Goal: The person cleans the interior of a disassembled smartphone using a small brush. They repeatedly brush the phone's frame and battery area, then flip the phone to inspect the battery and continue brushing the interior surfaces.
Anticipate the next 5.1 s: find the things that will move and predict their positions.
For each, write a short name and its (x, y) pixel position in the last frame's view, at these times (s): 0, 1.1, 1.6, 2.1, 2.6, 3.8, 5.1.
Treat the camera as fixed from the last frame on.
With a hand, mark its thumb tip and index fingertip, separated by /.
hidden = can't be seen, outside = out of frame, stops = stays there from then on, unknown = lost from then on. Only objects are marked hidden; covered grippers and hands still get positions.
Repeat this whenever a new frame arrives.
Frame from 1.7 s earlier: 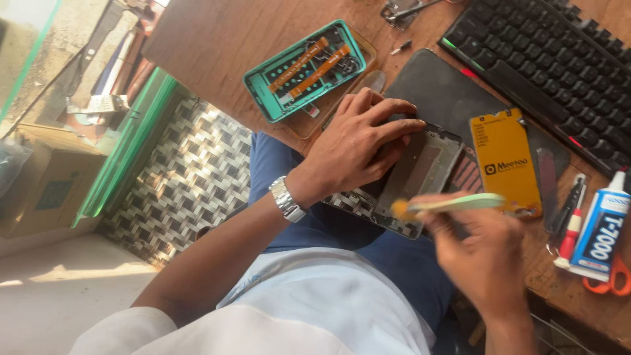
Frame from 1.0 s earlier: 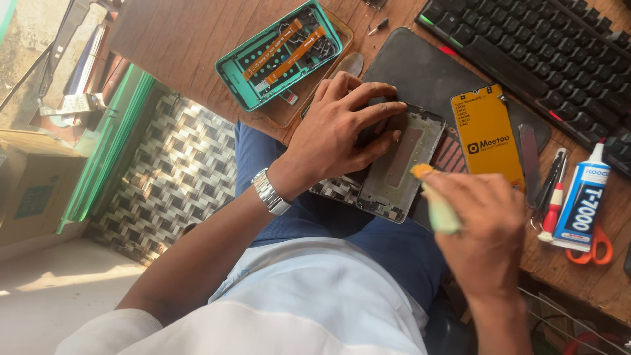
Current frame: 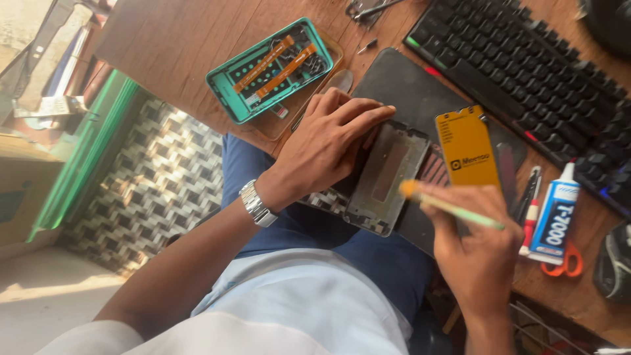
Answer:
small brush with pale green handle: (452, 206) (362, 318) (360, 120) (403, 103) (329, 178) (321, 34) (483, 58)
disassembled smartphone frame with battery: (387, 178) (351, 243) (334, 137) (324, 111) (315, 97) (303, 72) (335, 66)
left hand: (362, 143)/(392, 108) (342, 208)/(356, 184) (329, 103)/(341, 74) (312, 79)/(325, 48) (306, 65)/(316, 36) (289, 33)/(304, 1) (311, 39)/outside
right hand: (426, 200)/(425, 187) (346, 322)/(334, 311) (367, 110)/(364, 97) (384, 110)/(385, 92) (328, 184)/(320, 161) (322, 37)/(307, 12) (447, 67)/(450, 57)

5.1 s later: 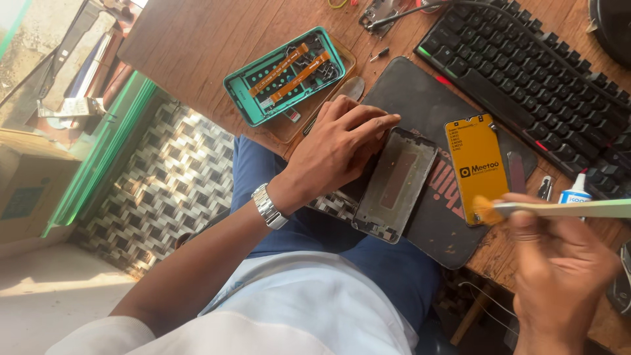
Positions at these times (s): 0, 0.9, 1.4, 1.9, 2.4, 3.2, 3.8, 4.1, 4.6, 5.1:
small brush with pale green handle: (557, 209) outside outside outside outside stops
disassembled smartphone frame with battery: (395, 185) (415, 179) (421, 180) (425, 177) (425, 168) (420, 155) (421, 149) stops
left hand: (371, 154)/(398, 118) (397, 135)/(413, 118) (405, 137)/(419, 120) (408, 133)/(423, 116) (406, 126)/(420, 106) (413, 121)/(400, 113) (410, 115)/(403, 105) (407, 112)/(406, 102) (413, 107)/(420, 85) (412, 105)/(418, 85)
right hand: (516, 209)/(518, 196) outside outside outside (448, 161)/(457, 146) (441, 149)/(452, 134) (443, 142)/(454, 127) (443, 140)/(454, 125) (412, 164)/(418, 154) (434, 146)/(428, 149)

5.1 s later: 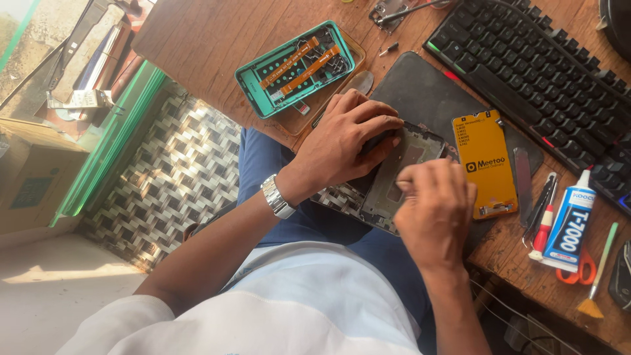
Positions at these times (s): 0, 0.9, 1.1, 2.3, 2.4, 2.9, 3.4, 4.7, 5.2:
disassembled smartphone frame with battery: (402, 180) (403, 181) (404, 182) (394, 186) (393, 187) (392, 186) (393, 184) (374, 184) (369, 184)
left hand: (395, 143)/(400, 125) (395, 146)/(402, 128) (394, 148)/(401, 129) (385, 151)/(392, 133) (386, 152)/(392, 133) (384, 153)/(389, 133) (385, 152)/(391, 133) (345, 146)/(331, 151) (310, 199)/(326, 182)
right hand: (414, 180)/(408, 183) (439, 178)/(446, 172) (437, 179)/(444, 171) (424, 181)/(430, 173) (423, 183)/(431, 174) (421, 182)/(428, 173) (422, 181)/(427, 171) (412, 191)/(421, 183) (368, 206)/(395, 183)

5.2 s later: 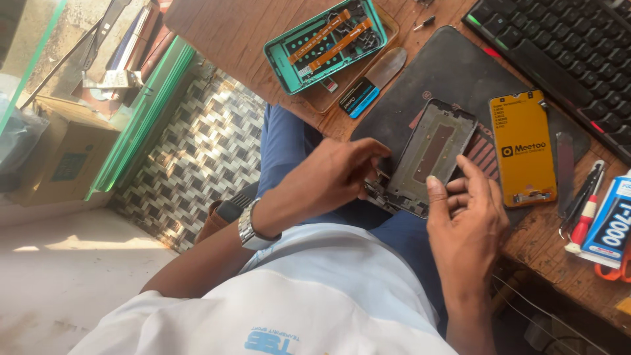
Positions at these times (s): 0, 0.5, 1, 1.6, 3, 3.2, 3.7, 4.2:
disassembled smartphone frame with battery: (432, 159) (434, 154) (463, 151) (487, 174) (451, 167) (447, 169) (440, 179) (447, 184)
left hand: (369, 170)/(387, 154) (398, 216)/(397, 164) (408, 215)/(430, 160) (409, 224)/(434, 174) (414, 148)/(423, 135) (422, 152)/(421, 132) (423, 159)/(423, 132) (423, 170)/(426, 140)
right hand: (429, 181)/(459, 159) (427, 199)/(449, 170) (418, 211)/(449, 181) (462, 223)/(481, 197) (441, 230)/(450, 197) (438, 232)/(447, 199) (431, 240)/(442, 208) (438, 244)/(449, 210)

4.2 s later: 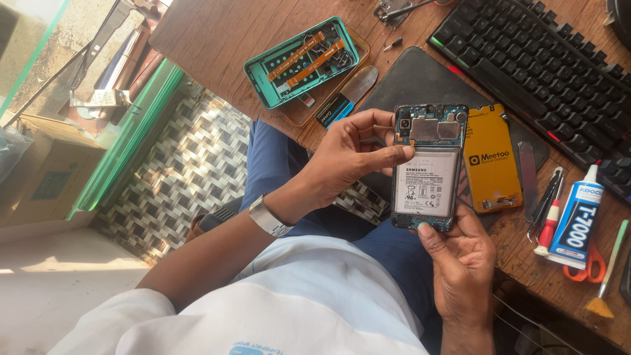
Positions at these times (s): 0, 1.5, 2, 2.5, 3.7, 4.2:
disassembled smartphone frame with battery: (429, 168) (450, 168) (452, 169) (444, 171) (452, 173) (452, 173)
left hand: (405, 154)/(408, 128) (433, 144)/(434, 125) (434, 145)/(435, 130) (432, 142)/(430, 133) (436, 142)/(437, 132) (437, 145)/(445, 124)
right hand: (424, 228)/(434, 196) (435, 228)/(453, 191) (439, 228)/(455, 193) (437, 230)/(445, 202) (444, 231)/(453, 202) (445, 231)/(452, 205)

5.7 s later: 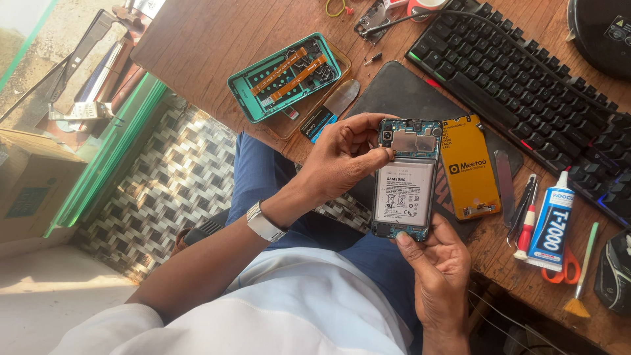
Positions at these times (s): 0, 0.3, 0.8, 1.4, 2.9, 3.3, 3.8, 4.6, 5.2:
disassembled smartphone frame with battery: (406, 179) (409, 178) (410, 179) (426, 173) (409, 151) (397, 163) stops
left hand: (389, 154)/(401, 125) (390, 153)/(399, 126) (393, 154)/(402, 127) (399, 154)/(404, 112) (391, 165)/(402, 127) (389, 173)/(389, 132) (382, 155)/(378, 137) (393, 138)/(386, 132) (391, 132)/(385, 129)
right hand: (402, 236)/(406, 212) (406, 233)/(410, 209) (406, 235)/(410, 211) (418, 229)/(429, 202) (397, 210)/(432, 172) (405, 209)/(426, 176) (472, 289)/(608, 328) (496, 196)/(559, 173) (486, 149)/(483, 136)

